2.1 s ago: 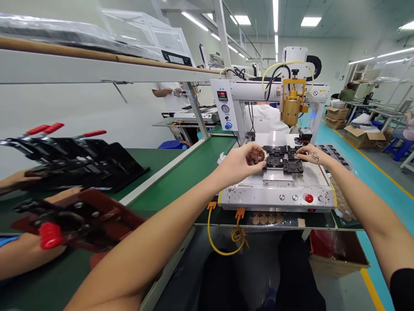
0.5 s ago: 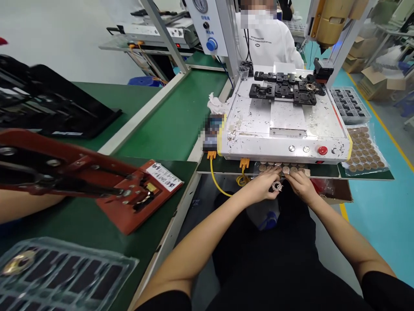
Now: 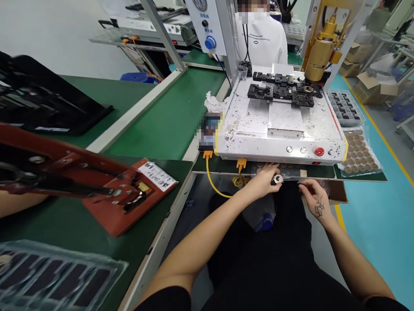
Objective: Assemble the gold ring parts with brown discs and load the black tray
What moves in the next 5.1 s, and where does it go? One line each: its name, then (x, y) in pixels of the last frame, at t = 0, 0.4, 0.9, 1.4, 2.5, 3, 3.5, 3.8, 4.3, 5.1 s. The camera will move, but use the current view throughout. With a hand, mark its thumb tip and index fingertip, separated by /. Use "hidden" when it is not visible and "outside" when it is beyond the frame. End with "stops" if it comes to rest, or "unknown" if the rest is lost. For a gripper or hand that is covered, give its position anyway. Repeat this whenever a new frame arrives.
gold ring case: (278, 179) (277, 181) (273, 188) (273, 191) (276, 194) (274, 192) (268, 188) (263, 190) (240, 190) (148, 185)
brown disc: (299, 184) (296, 181) (292, 190) (290, 193) (277, 194) (276, 192) (270, 187) (265, 189) (245, 187) (172, 174)
left hand: (279, 185)/(280, 177) (282, 189)/(277, 177) (272, 186)/(277, 179) (272, 191)/(277, 183) (276, 194)/(281, 184) (276, 200)/(278, 181) (273, 194)/(272, 190) (267, 196)/(267, 194) (248, 193)/(250, 191) unknown
right hand: (301, 187)/(298, 186) (296, 181)/(298, 180) (294, 185)/(296, 191) (292, 188)/(295, 196) (280, 191)/(285, 197) (278, 193)/(279, 190) (273, 188)/(272, 187) (267, 191)/(269, 192) (253, 199)/(239, 187) (176, 186)/(165, 171)

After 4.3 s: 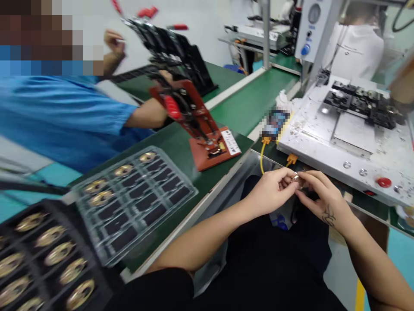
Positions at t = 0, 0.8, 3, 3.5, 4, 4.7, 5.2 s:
gold ring case: (298, 179) (253, 144) (215, 151) stops
gold ring case: (214, 152) (214, 152) outside outside hidden hidden hidden
gold ring case: (102, 198) (102, 198) (102, 198) (102, 198) (102, 198) (95, 195) (239, 166)
brown disc: (298, 179) (258, 143) hidden hidden hidden hidden hidden
red-handled press lever: (172, 107) outside hidden (176, 105) stops
left hand: (300, 184)/(301, 184) outside/(132, 3) outside outside unknown
right hand: (300, 192)/(295, 176) (256, 153)/(255, 140) unknown

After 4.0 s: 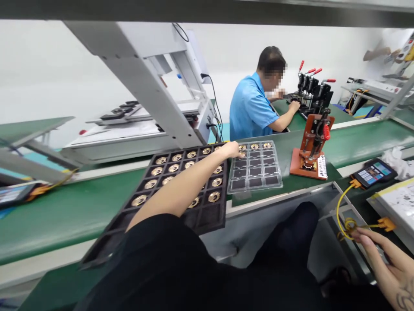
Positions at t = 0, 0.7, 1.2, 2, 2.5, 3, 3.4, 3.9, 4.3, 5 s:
gold ring case: hidden hidden hidden hidden outside outside outside outside outside (399, 279)
gold ring case: (241, 155) (243, 153) (363, 196) outside hidden outside outside outside outside outside
right hand: (360, 244)/(356, 235) (372, 256)/(366, 247) (393, 240)/(383, 224) outside unknown

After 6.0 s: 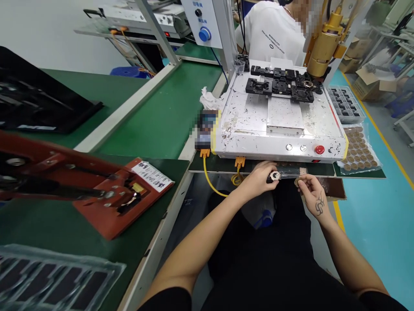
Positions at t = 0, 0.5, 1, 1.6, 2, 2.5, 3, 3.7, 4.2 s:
gold ring case: (275, 175) (272, 185) (272, 187) (273, 191) (273, 192) (273, 189) (268, 187) (259, 192) (226, 184)
brown disc: (298, 182) (287, 181) (288, 188) (273, 192) (274, 192) (273, 189) (267, 188) (259, 192) (224, 186)
left hand: (276, 182)/(278, 175) (274, 186)/(273, 177) (269, 187)/(274, 177) (272, 192)/(278, 181) (273, 193)/(278, 181) (273, 198)/(276, 181) (269, 193)/(269, 190) (261, 194)/(260, 193) outside
right hand: (299, 182)/(298, 179) (288, 180)/(290, 182) (292, 183)/(295, 191) (279, 188)/(283, 195) (278, 189)/(282, 195) (275, 192)/(278, 189) (269, 188)/(270, 185) (262, 198)/(259, 184) (236, 188)/(225, 173)

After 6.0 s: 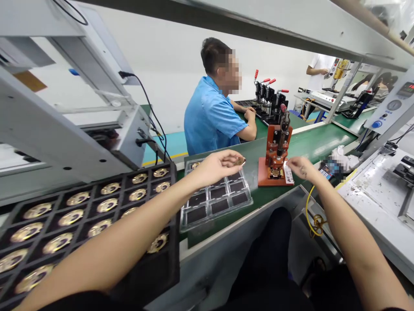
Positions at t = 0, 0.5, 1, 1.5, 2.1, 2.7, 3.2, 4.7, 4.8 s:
gold ring case: (241, 161) (245, 170) (276, 189) (295, 199) (305, 207) (306, 210) (306, 212) (314, 222) (314, 222)
brown disc: (241, 161) (245, 169) (276, 189) (293, 198) (302, 206) (304, 209) (304, 210) (312, 221) (312, 221)
red-handled press lever: (283, 109) (292, 125) (288, 144) stops
left hand: (246, 168)/(244, 160) (249, 177)/(249, 168) (275, 197)/(279, 185) (297, 213)/(296, 190) (308, 213)/(298, 205) (311, 216)/(300, 207) (310, 217)/(300, 208) (318, 228)/(308, 216) (318, 228)/(308, 216)
right hand: (284, 160)/(286, 164) (301, 118)/(282, 117) (297, 177)/(289, 174) (300, 197)/(295, 197) (310, 205)/(302, 206) (312, 209)/(305, 206) (312, 210)/(305, 208) (321, 220)/(313, 219) (321, 220)/(313, 219)

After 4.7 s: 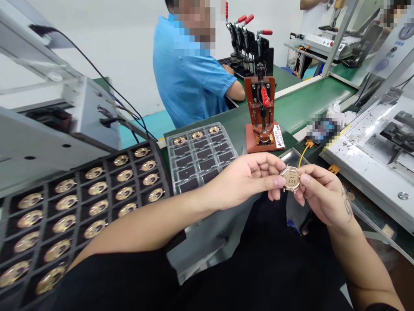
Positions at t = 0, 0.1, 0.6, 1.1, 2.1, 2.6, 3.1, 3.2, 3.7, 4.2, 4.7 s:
gold ring case: (290, 178) (291, 178) (292, 178) (290, 177) (213, 176) outside outside outside outside hidden hidden
gold ring case: (214, 130) (214, 130) (214, 130) (214, 130) (214, 130) (214, 130) (214, 130) (214, 130) (212, 129) (304, 158) (398, 191)
brown disc: (290, 178) (291, 178) (291, 178) (289, 177) (223, 170) hidden hidden hidden hidden hidden hidden
left hand: (294, 183)/(287, 174) (294, 183)/(287, 174) (292, 183)/(287, 174) (290, 183)/(287, 172) (218, 176)/(220, 173) outside unknown
right hand: (301, 176)/(294, 177) (301, 176)/(294, 177) (302, 177)/(295, 178) (300, 178)/(294, 176) (280, 191)/(278, 181) (273, 192)/(272, 184) (279, 192)/(279, 186) (281, 192)/(280, 186) (310, 198)/(307, 192) (329, 183)/(325, 171) (388, 198)/(393, 182)

